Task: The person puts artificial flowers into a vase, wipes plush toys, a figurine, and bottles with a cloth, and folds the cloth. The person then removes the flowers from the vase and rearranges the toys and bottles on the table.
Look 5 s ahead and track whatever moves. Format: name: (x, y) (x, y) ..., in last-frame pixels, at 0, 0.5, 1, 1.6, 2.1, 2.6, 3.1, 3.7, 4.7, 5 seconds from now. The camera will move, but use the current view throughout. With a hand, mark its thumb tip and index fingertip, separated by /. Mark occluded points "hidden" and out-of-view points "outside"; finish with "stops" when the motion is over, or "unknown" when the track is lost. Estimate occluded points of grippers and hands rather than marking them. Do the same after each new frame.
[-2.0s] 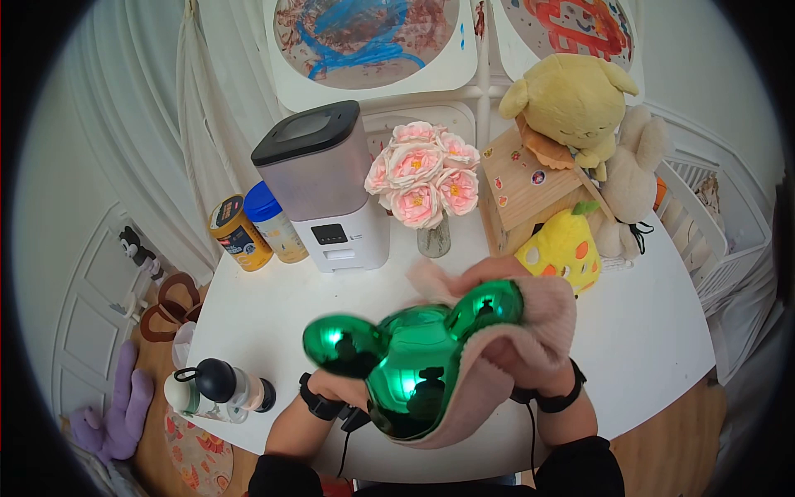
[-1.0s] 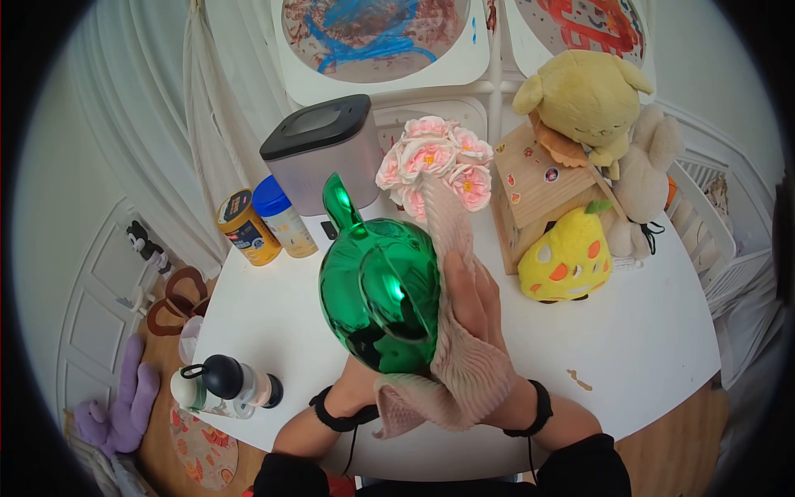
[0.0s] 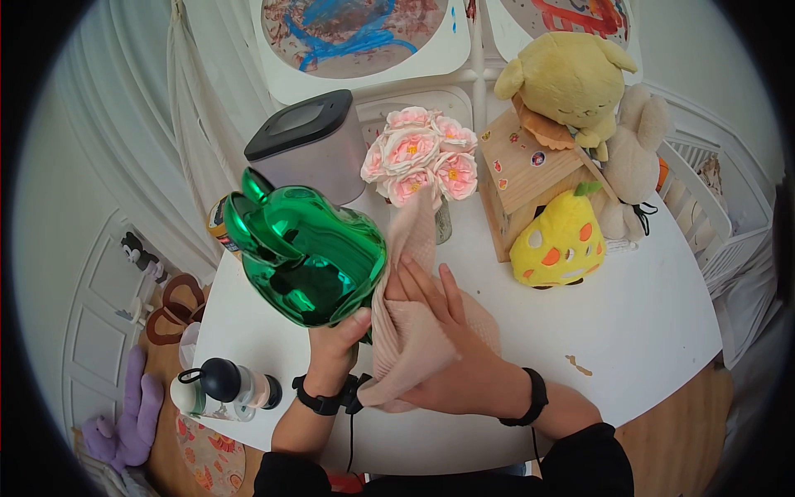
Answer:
shiny green bear figurine: (313, 258) (354, 332) (341, 286) (313, 285) (274, 287) (279, 325) (289, 351) (421, 356) (382, 319) (357, 289)
pink cloth: (410, 323) (482, 320) (451, 327) (424, 320) (413, 341) (422, 337) (433, 282) (530, 354) (499, 331) (472, 343)
left hand: (366, 315)/(358, 270) (397, 354)/(376, 301) (402, 352)/(389, 303) (376, 358)/(348, 290) (308, 336)/(307, 236) (351, 350)/(317, 251) (379, 363)/(339, 265) (431, 384)/(442, 344) (420, 371)/(400, 299) (411, 368)/(396, 307)
right hand: (373, 393)/(381, 289) (384, 402)/(368, 286) (382, 375)/(393, 251) (375, 349)/(371, 268) (402, 323)/(389, 277) (405, 296)/(389, 279) (420, 292)/(414, 264) (433, 344)/(419, 261) (435, 389)/(471, 265) (387, 367)/(410, 254)

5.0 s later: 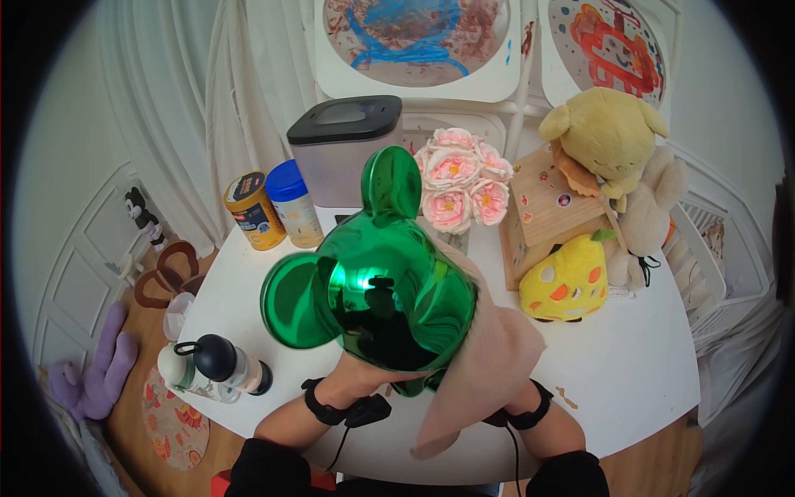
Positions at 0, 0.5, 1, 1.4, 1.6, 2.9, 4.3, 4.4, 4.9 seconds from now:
shiny green bear figurine: (390, 292) (388, 289) (330, 278) (372, 223) (366, 240) (417, 270) (459, 324) (463, 327) (404, 298)
pink cloth: (494, 358) (458, 384) (454, 358) (450, 346) (439, 345) (456, 348) (560, 335) (559, 324) (495, 346)
left hand: (430, 375)/(424, 316) (414, 376)/(413, 313) (363, 369)/(364, 260) (399, 325)/(364, 253) (412, 301)/(393, 263) (436, 324)/(404, 265) (449, 379)/(443, 288) (445, 393)/(446, 293) (413, 373)/(416, 296)
right hand: (408, 371)/(451, 268) (397, 364)/(420, 279) (445, 358)/(468, 293) (424, 355)/(442, 302) (400, 339)/(426, 276) (401, 330)/(426, 269) (501, 350)/(504, 303) (494, 352)/(492, 303) (429, 353)/(442, 281)

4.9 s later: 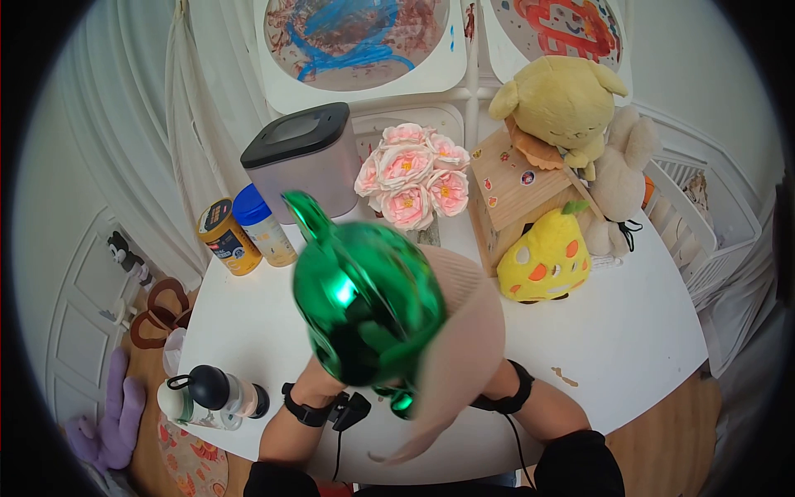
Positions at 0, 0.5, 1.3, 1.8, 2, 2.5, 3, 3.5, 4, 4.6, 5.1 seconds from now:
shiny green bear figurine: (366, 304) (262, 290) (325, 297) (420, 365) (417, 362) (405, 353) (270, 282) (300, 256) stops
pink cloth: (462, 342) (405, 359) (423, 355) (485, 379) (507, 374) (612, 326) (629, 338) (647, 329) (630, 322) (612, 311) (547, 321)
left hand: (386, 378)/(379, 301) (275, 344)/(291, 258) (394, 337)/(381, 290) (419, 382)/(430, 328) (425, 397)/(444, 338) (402, 361)/(381, 314) (307, 273)/(280, 272) (334, 260)/(289, 282) (340, 263)/(290, 281) (342, 265)/(288, 284) (243, 397)/(175, 393)
right hand: (392, 357)/(398, 282) (353, 389)/(355, 300) (368, 369)/(388, 273) (446, 353)/(425, 293) (480, 345)/(442, 304) (581, 324)/(532, 275) (646, 352)/(608, 293) (668, 335)/(640, 277) (664, 333)/(642, 276) (657, 326)/(642, 265) (505, 339)/(491, 269)

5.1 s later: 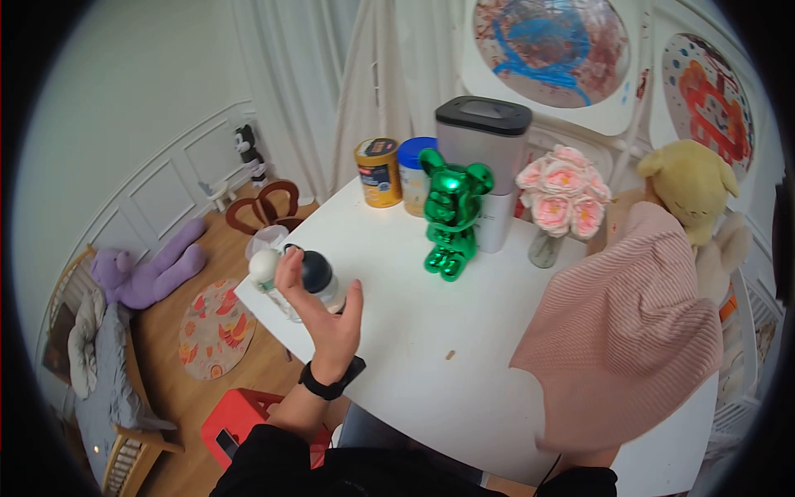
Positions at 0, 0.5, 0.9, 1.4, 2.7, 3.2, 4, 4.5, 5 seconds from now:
pink cloth: (621, 338) (584, 328) (547, 328) (437, 352) (433, 330) (432, 352) (532, 329) (551, 329) (554, 348)
bottle with dark loop lid: (319, 280) (315, 279) (376, 298) (440, 327) (437, 290) (444, 324) (556, 284) (551, 312) hidden
left hand: (360, 285)/(303, 250) (332, 292)/(283, 261) (392, 308)/(353, 268) (457, 351)/(442, 312) (454, 351)/(464, 322) (461, 349)/(457, 311) (561, 336)/(548, 274) (561, 331)/(561, 282) (526, 352)/(550, 331)
right hand: (589, 334)/(599, 281) (494, 320)/(515, 259) (455, 335)/(482, 270) (432, 339)/(450, 292) (426, 306)/(432, 293) (429, 337)/(458, 284) (544, 303)/(570, 278) (577, 304)/(581, 282) (577, 330)/(566, 328)

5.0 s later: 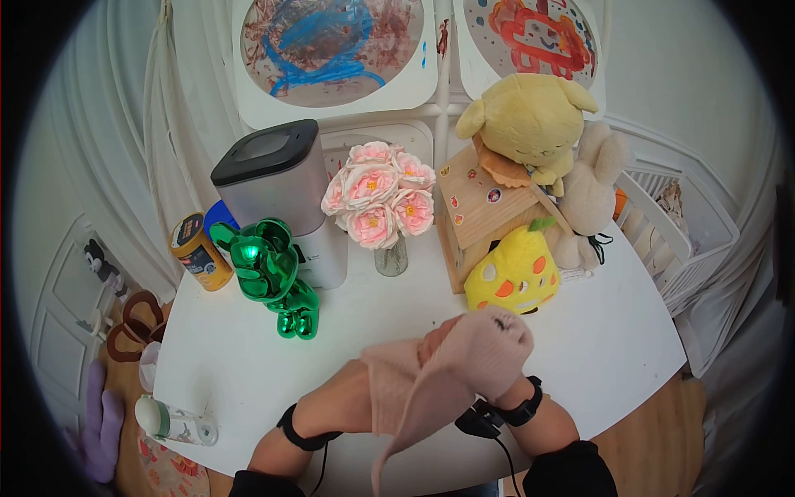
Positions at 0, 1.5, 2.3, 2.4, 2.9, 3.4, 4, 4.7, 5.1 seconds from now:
pink cloth: (441, 373) (451, 380) (454, 350) (456, 353) (431, 359) (472, 332) (402, 370) (448, 415) (405, 372)
bottle with dark loop lid: hidden hidden (407, 356) (404, 351) (391, 339) (399, 345) (382, 324) (417, 387) (373, 345)
left hand: (410, 399)/(425, 363) (438, 399)/(449, 358) (424, 383)/(393, 319) (423, 378)/(391, 314) (396, 360)/(383, 305) (413, 374)/(389, 307) (431, 385)/(400, 324) (426, 443)/(439, 355) (422, 389)/(367, 318)
right hand: (456, 345)/(445, 344) (537, 322)/(504, 341) (450, 322)/(447, 268) (460, 311)/(457, 264) (448, 321)/(435, 301) (481, 303)/(468, 294) (390, 384)/(414, 291) (419, 424)/(401, 338) (377, 417)/(392, 297)

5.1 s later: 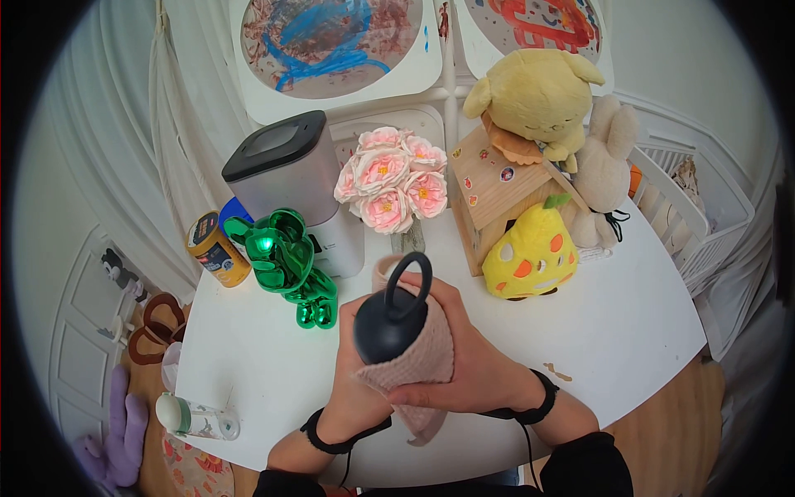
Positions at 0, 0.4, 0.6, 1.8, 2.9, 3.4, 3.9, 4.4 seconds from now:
pink cloth: (420, 354) (460, 394) (382, 385) (470, 354) (537, 360) (532, 353) (555, 356) (439, 373)
bottle with dark loop lid: (389, 328) (422, 393) (435, 411) (431, 362) (462, 369) (474, 360) (463, 386) (404, 360)
left hand: (439, 372)/(382, 301) (429, 443)/(444, 358) (420, 455)/(450, 394) (464, 393)/(439, 326) (409, 393)/(448, 336) (466, 429)/(453, 336) (433, 400)/(440, 343) (373, 401)/(400, 298)
right hand: (393, 402)/(405, 277) (420, 442)/(394, 345) (437, 459)/(391, 384) (450, 354)/(454, 324) (458, 421)/(446, 302) (492, 392)/(479, 283) (481, 387)/(439, 300) (407, 410)/(420, 305)

